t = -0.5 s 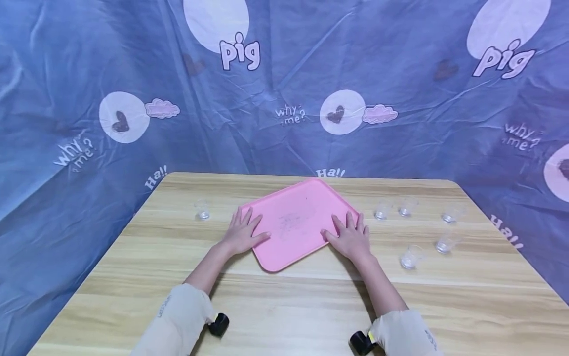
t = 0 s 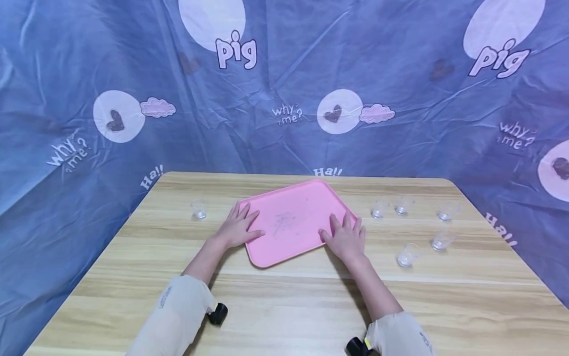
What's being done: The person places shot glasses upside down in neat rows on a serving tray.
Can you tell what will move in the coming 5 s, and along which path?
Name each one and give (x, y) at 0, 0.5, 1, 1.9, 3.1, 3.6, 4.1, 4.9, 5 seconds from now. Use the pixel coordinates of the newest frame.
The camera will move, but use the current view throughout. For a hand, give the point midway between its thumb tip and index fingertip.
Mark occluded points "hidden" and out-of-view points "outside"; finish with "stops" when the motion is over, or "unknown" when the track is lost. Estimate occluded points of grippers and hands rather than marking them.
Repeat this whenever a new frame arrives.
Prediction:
pink serving tray: (293, 222) (292, 221) (292, 221) (294, 223) (289, 230) (290, 233) (291, 236) stops
left hand: (265, 223) (269, 234) (266, 227) (267, 229) unknown
right hand: (333, 224) (334, 218) (335, 226) (335, 220) (332, 232) (332, 235) (335, 237) unknown

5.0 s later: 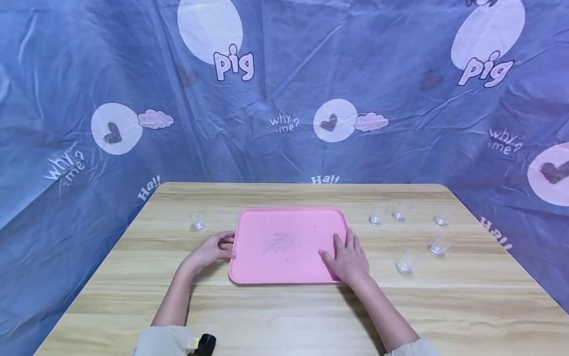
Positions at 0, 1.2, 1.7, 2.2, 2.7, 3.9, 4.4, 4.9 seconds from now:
clear shot glass: (197, 221) (197, 221) (198, 218) (198, 218) (198, 218) (213, 215) (225, 213) (236, 218)
left hand: (239, 246) (201, 211) (198, 214) (201, 223) (201, 224) (217, 219) (228, 218) (237, 222)

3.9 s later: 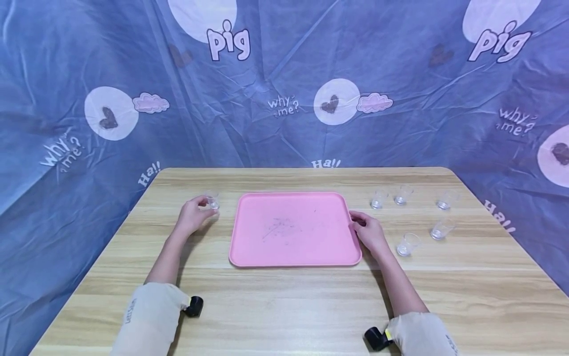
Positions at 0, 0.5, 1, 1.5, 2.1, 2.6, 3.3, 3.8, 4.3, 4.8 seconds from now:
clear shot glass: (212, 202) (224, 200) (234, 205) (243, 208) (244, 214) stops
left hand: (216, 206) (227, 205) (236, 209) (239, 209) (242, 207) (248, 210) (249, 211) (248, 209) (238, 218) (238, 223)
right hand: (358, 219) (358, 219) (358, 219) (359, 219) (358, 219) (359, 219) (359, 219) (359, 219) (358, 219) (372, 204)

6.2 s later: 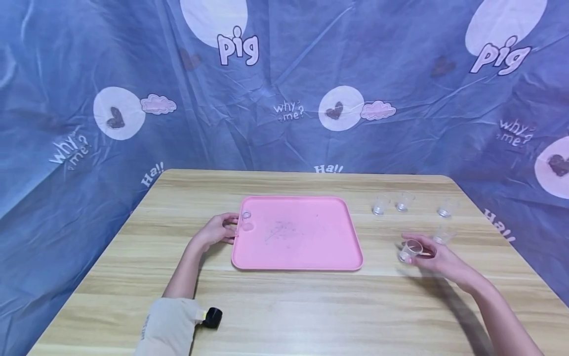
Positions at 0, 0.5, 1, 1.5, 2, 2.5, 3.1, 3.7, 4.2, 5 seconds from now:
clear shot glass: (409, 251) (410, 250) (410, 252) (410, 252) (404, 245) (391, 234) (366, 225) (341, 218) (324, 215) (301, 208)
right hand: (415, 248) (414, 250) (412, 257) (412, 260) (408, 252) (394, 240) (370, 233) (346, 225) (327, 220) (304, 213)

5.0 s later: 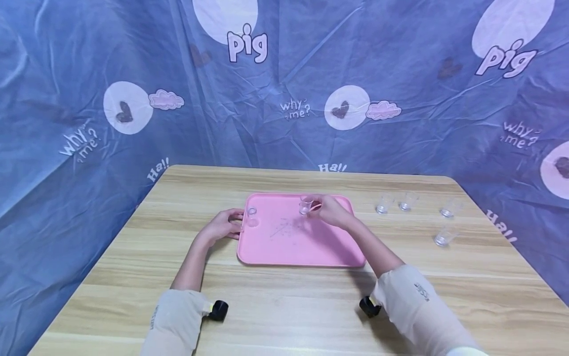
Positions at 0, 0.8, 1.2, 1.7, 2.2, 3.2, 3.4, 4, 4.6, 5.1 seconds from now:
clear shot glass: (306, 206) (285, 206) (281, 209) (277, 212) (277, 212) (267, 215) stops
right hand: (310, 211) (292, 213) (294, 211) (292, 210) (281, 205) (269, 210) (268, 211) (276, 202) (322, 190) (362, 189)

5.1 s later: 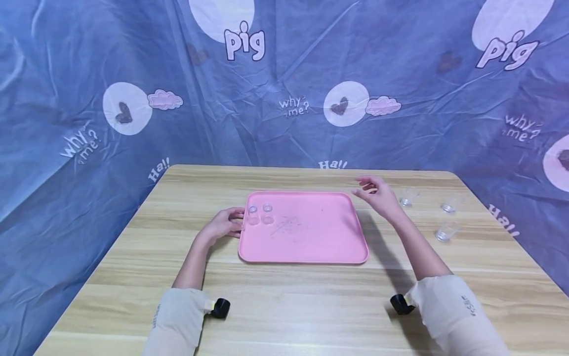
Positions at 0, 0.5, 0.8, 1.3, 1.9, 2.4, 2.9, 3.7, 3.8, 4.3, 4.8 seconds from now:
clear shot glass: (383, 200) (383, 200) (383, 200) (384, 202) (384, 201) (385, 200) (382, 201) (369, 198) (366, 196) (348, 194) (328, 192)
right hand: (362, 186) (392, 188) (401, 190) (395, 197) (391, 206) (391, 207) (390, 208) (376, 200) (373, 199) (352, 197) (333, 196)

